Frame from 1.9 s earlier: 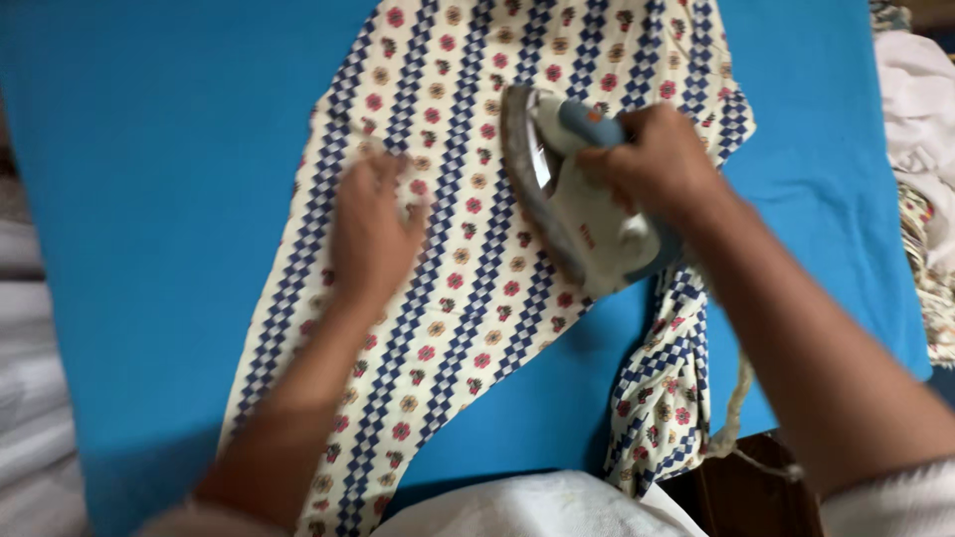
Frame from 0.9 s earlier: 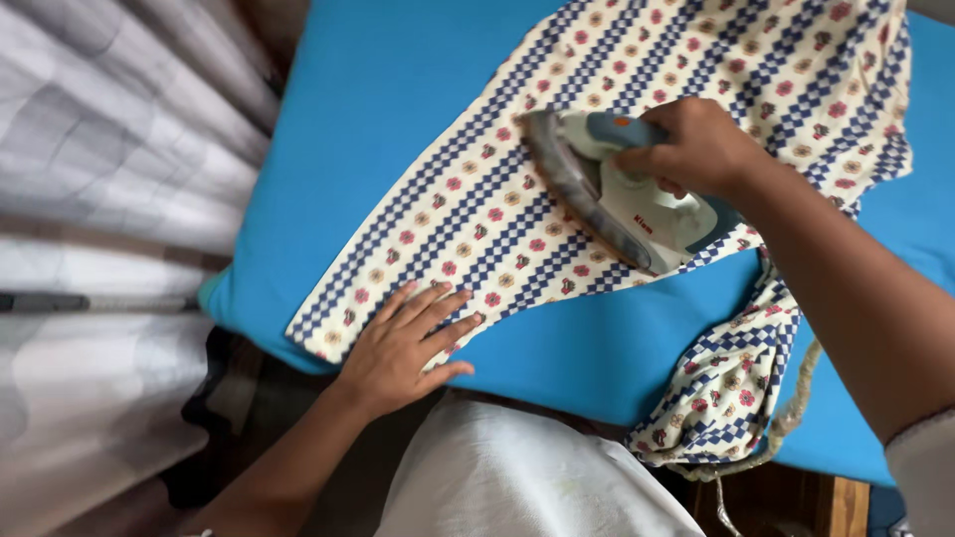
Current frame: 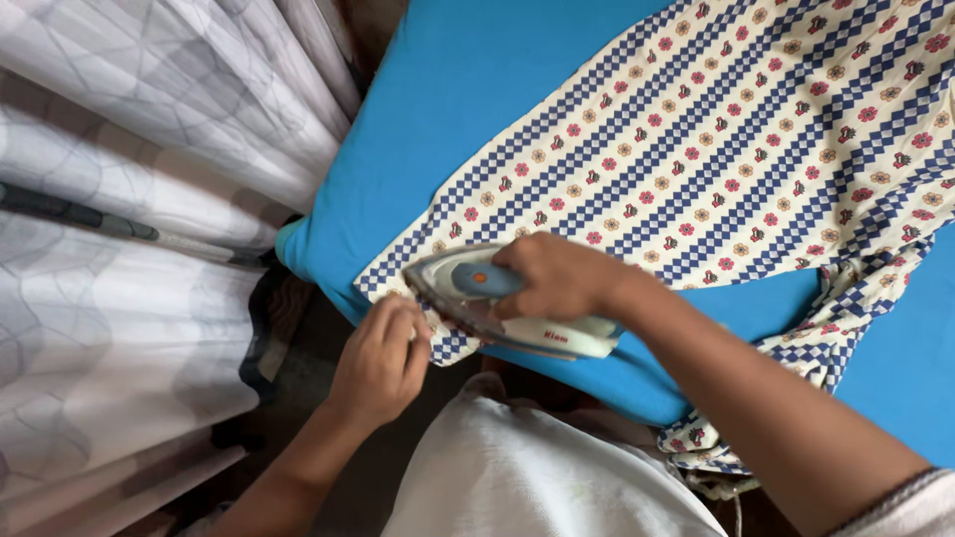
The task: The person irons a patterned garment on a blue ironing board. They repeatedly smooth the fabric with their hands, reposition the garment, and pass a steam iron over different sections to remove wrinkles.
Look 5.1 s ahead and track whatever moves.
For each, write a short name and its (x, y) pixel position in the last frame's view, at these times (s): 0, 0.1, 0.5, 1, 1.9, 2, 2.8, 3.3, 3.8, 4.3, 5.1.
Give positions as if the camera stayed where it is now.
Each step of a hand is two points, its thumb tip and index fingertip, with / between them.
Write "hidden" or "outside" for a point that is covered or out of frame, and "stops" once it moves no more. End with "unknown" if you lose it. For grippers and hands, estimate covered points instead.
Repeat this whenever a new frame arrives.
blue and white steam iron: (510, 301) (500, 312) (578, 257) (696, 124) (450, 278) (437, 276) (837, 358) (941, 389) outside outside outside
cream garment with blue diamond stripes and flowers: (701, 164) (701, 164) (701, 164) (701, 164) (701, 164) (701, 164) (701, 164) (701, 164) (701, 164) (803, 152) (735, 134)
left hand: (424, 333)/(420, 325) (406, 288)/(403, 271) (422, 274)/(414, 230) (423, 277)/(406, 230) (307, 267)/(307, 241) (307, 261)/(301, 241) (436, 268)/(386, 242) (551, 294)/(517, 245) (614, 307)/(607, 244) (563, 184)/(603, 169) (714, 203)/(650, 182)
right hand: (500, 315)/(504, 285) (486, 319)/(499, 295) (546, 227)/(564, 221) (692, 69)/(713, 87) (423, 253)/(446, 253) (410, 249)/(441, 245) (683, 273)/(697, 289) (765, 281)/(761, 297) outside outside (950, 429)/outside

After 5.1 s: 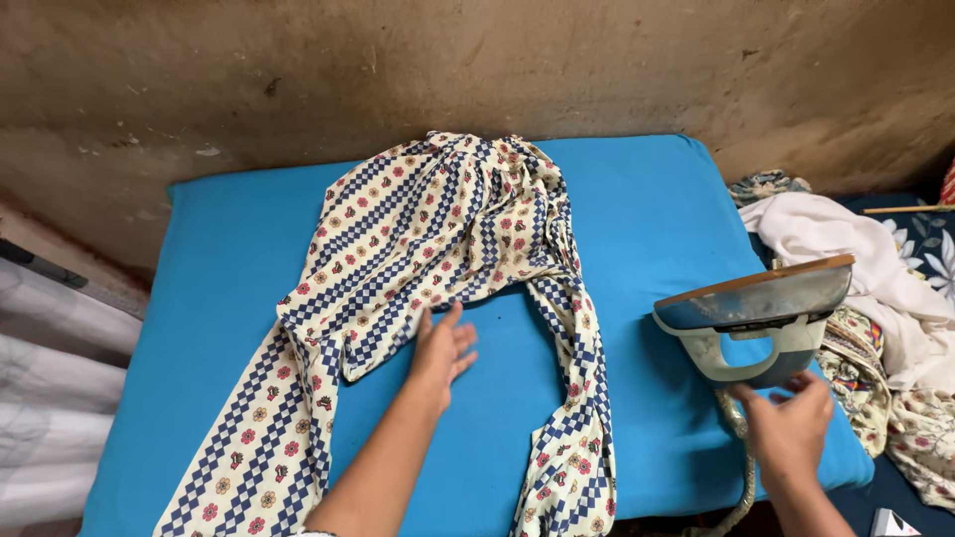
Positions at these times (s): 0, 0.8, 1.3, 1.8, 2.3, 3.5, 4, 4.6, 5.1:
cream garment with blue diamond stripes and flowers: (425, 268) (404, 287) (403, 277) (440, 285) (413, 366) (411, 246) (440, 343) (431, 392) (401, 443)
left hand: (458, 310)/(425, 310) (361, 315)/(335, 316) (434, 285)/(351, 277) (397, 241)/(357, 190) (252, 201)/(116, 19) (137, 114)/outside (338, 369)/(322, 325) (366, 482)/(359, 434) (379, 515)/(400, 492)
right hand: (728, 386)/(787, 373) (584, 381)/(593, 362) (537, 291)/(537, 287) (508, 184)/(517, 178) (435, 321)/(426, 326) (572, 60)/(510, 71) (544, 345)/(534, 324) (518, 441)/(533, 416) outside/(479, 500)

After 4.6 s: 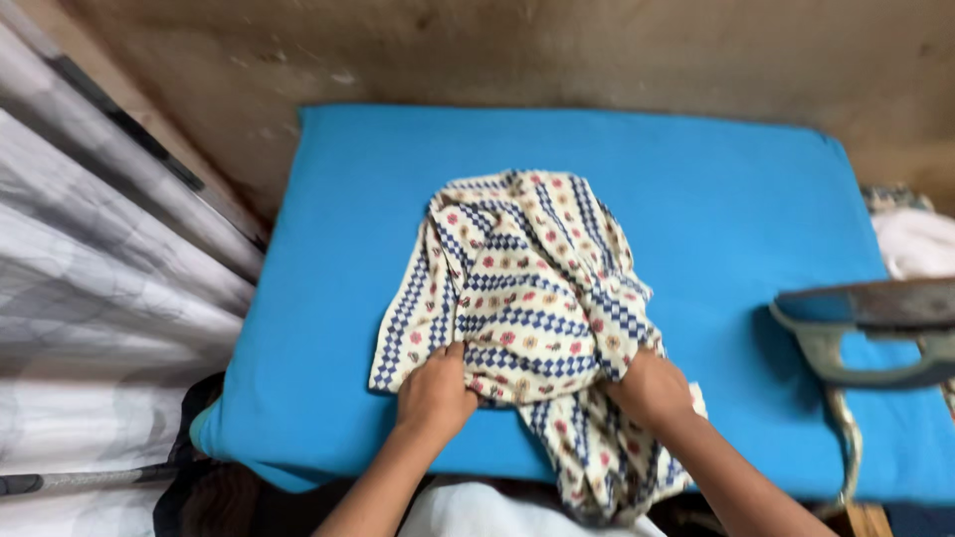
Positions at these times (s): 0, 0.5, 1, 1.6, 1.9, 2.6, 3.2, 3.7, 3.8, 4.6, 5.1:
cream garment with blue diamond stripes and flowers: (530, 321) (512, 352) (407, 40) (487, 196) (493, 220) (497, 259) (494, 248) (512, 224) (507, 226) (503, 208) (512, 202)
left hand: (461, 391)/(456, 348) (484, 416)/(500, 401) outside (406, 298)/(403, 252) (405, 285)/(397, 246) (427, 329)/(414, 314) (629, 333)/(609, 335) (603, 343)/(608, 339) (620, 314)/(638, 319) (614, 296)/(614, 275) (700, 232)/(711, 228)
right hand: (601, 383)/(617, 364) (571, 460)/(569, 424) outside (648, 219)/(642, 224) (637, 301)/(643, 298) (701, 333)/(663, 347) (625, 377)/(630, 389) (657, 389)/(669, 365) (666, 372)/(659, 350) (661, 367)/(641, 347) (709, 320)/(701, 355)

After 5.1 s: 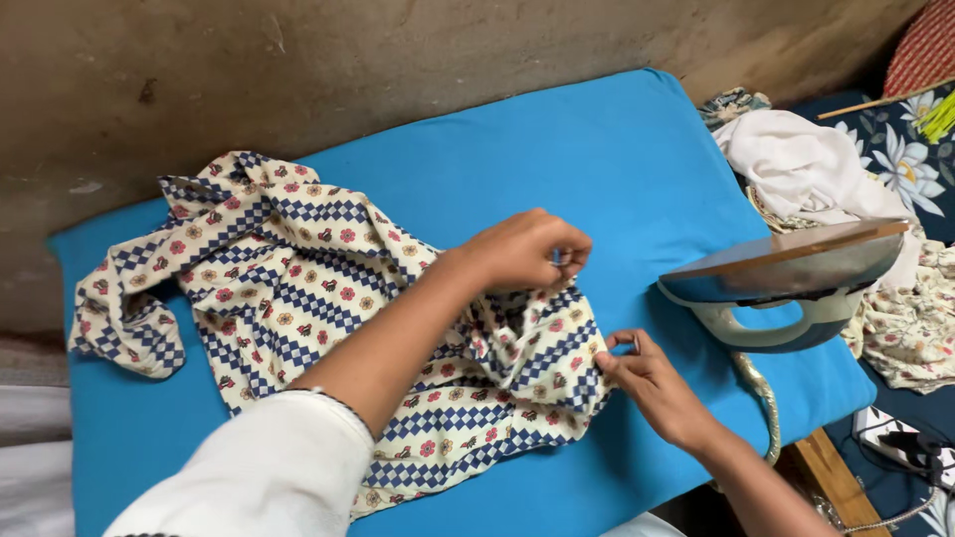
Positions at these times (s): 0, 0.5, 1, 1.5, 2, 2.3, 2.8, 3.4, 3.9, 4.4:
cream garment with blue diamond stripes and flowers: (343, 306) (356, 325) (382, 330) (379, 300) (379, 314) (375, 253) (384, 306) (404, 327) (410, 336) (393, 359)
left hand: (558, 276)/(567, 268) (475, 266)/(470, 261) (308, 342)/(270, 338) (192, 382)/(213, 358) (319, 386)/(311, 368) (167, 308)/(152, 270) (337, 377)/(318, 385) (359, 455)/(337, 450) (370, 509)/(370, 493) (346, 496)/(322, 496)
right hand: (599, 358)/(605, 389) (580, 342)/(607, 270) (536, 301)/(543, 285) (590, 199)/(575, 206) (579, 294)/(568, 292) (626, 167)/(602, 169) (582, 305)/(574, 307) (610, 319)/(599, 340) (620, 359)/(631, 352) (591, 365)/(622, 308)

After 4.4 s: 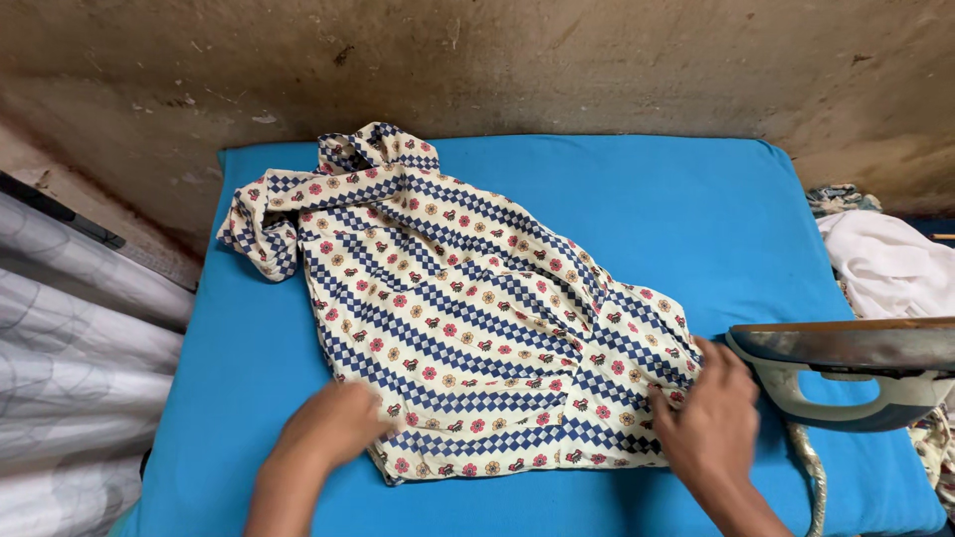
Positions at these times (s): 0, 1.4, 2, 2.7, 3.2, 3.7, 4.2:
blue and white steam iron: (851, 368) (851, 368) (851, 368) (852, 343) (699, 385) (728, 445) (604, 460)
cream garment with blue diamond stripes and flowers: (463, 328) (478, 310) stops
left hand: (394, 432)/(372, 426) (505, 228)/(500, 191) (491, 317)/(476, 287) (467, 365)/(455, 322) stops
right hand: (651, 389)/(699, 343) (603, 288)/(619, 268) (690, 387)/(768, 351) (832, 391)/(852, 387) (700, 345)/(704, 350) (697, 408)/(698, 418) (574, 422)/(575, 426)

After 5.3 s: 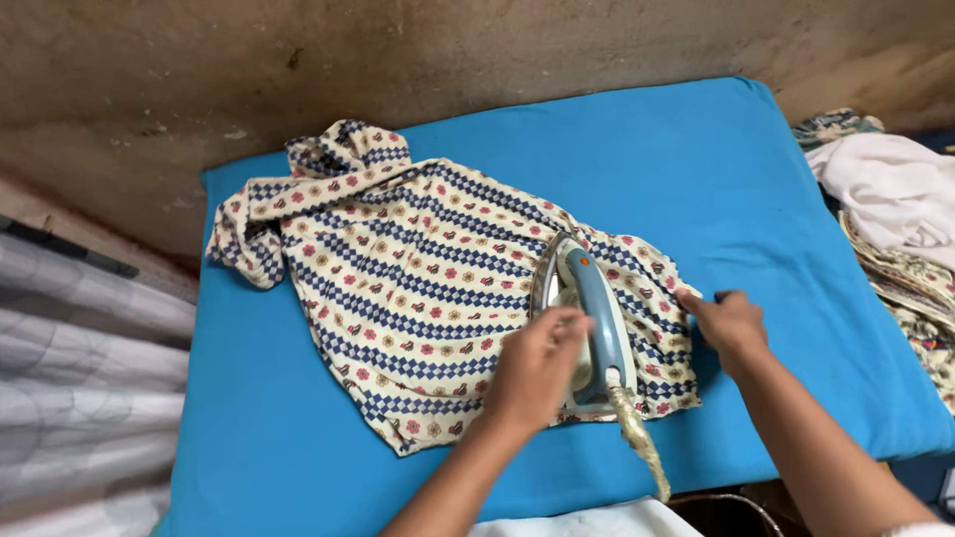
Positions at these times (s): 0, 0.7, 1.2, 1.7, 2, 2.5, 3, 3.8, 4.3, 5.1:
blue and white steam iron: (585, 328) (578, 325) (581, 337) (590, 354) (583, 355) (618, 328) (628, 275) (695, 305) (574, 328) (471, 333)
left hand: (586, 328)/(578, 323) (622, 359)/(573, 304) (512, 315)/(512, 308) (472, 338)/(454, 300) (470, 338)/(452, 301) (468, 330)/(451, 295) (467, 335)/(450, 296) (458, 338)/(444, 301) (421, 357)/(405, 325) (372, 309)/(333, 285)
right hand: (685, 290)/(703, 294) (684, 287)/(694, 282) (561, 328)/(610, 299) (607, 322)/(635, 318) (601, 324)/(630, 329) (627, 309)/(663, 315) (639, 241)/(662, 207) (702, 280)/(729, 234) (576, 308)/(593, 265) (467, 321)/(468, 275)

